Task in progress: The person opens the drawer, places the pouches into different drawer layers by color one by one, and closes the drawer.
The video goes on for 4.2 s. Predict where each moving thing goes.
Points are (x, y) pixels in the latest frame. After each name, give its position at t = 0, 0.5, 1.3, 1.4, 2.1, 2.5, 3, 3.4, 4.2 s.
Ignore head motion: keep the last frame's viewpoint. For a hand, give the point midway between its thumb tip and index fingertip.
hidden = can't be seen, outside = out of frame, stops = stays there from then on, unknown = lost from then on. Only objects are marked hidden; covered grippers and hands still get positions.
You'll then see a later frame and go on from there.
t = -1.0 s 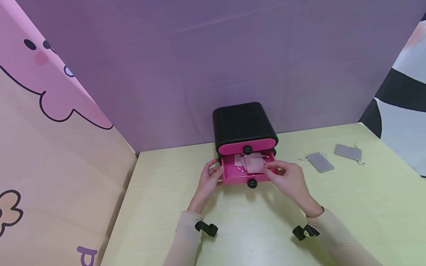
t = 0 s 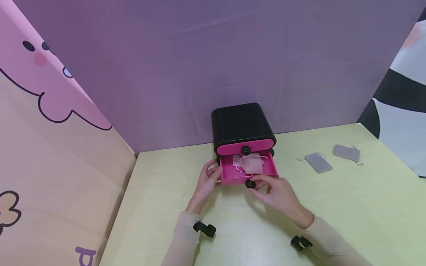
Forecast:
right hand: (258, 184) (259, 183) (258, 180) (258, 180) (257, 178) (257, 177) (256, 175) (256, 174) (255, 169)

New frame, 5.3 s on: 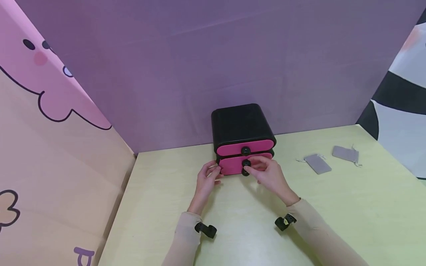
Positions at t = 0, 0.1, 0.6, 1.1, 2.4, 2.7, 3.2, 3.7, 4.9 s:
right hand: (253, 164) (253, 163) (253, 162) (254, 169) (253, 171) (253, 173) (254, 174) (254, 175) (256, 180)

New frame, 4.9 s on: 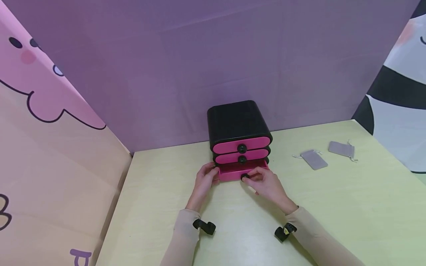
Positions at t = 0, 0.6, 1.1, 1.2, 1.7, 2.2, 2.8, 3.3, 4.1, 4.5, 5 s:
right hand: (253, 177) (253, 179) (254, 182) (254, 183) (255, 185) (254, 187) (255, 188) (256, 193) (261, 189) (266, 187) (274, 185)

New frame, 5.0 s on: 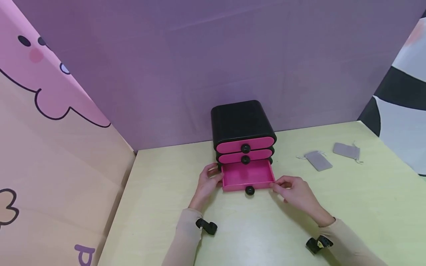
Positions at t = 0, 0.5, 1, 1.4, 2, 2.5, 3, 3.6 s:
right hand: (277, 186) (283, 180) (286, 179) (291, 174) (301, 167) (314, 165) (321, 161) (326, 164)

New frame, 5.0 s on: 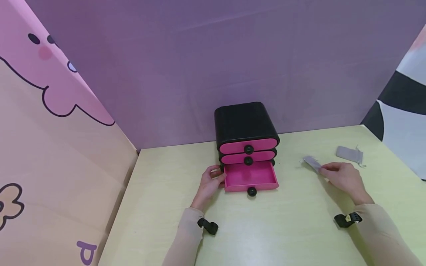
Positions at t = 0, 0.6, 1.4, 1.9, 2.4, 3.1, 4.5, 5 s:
gray drawstring pouch: (313, 164) (308, 166) (302, 168) (298, 169) (289, 170) (279, 171) (263, 173) (257, 173)
right hand: (325, 168) (320, 168) (314, 171) (309, 170) (301, 172) (293, 173) (276, 172) (271, 172)

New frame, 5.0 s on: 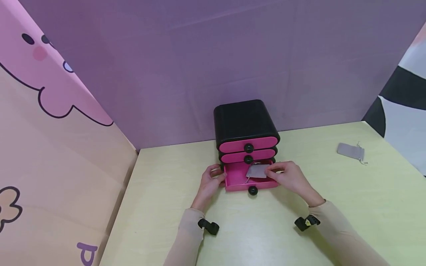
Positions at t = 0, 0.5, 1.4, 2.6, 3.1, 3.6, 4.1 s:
right hand: (272, 171) (269, 171) (278, 168) (297, 165) (308, 162) (314, 161) (321, 159)

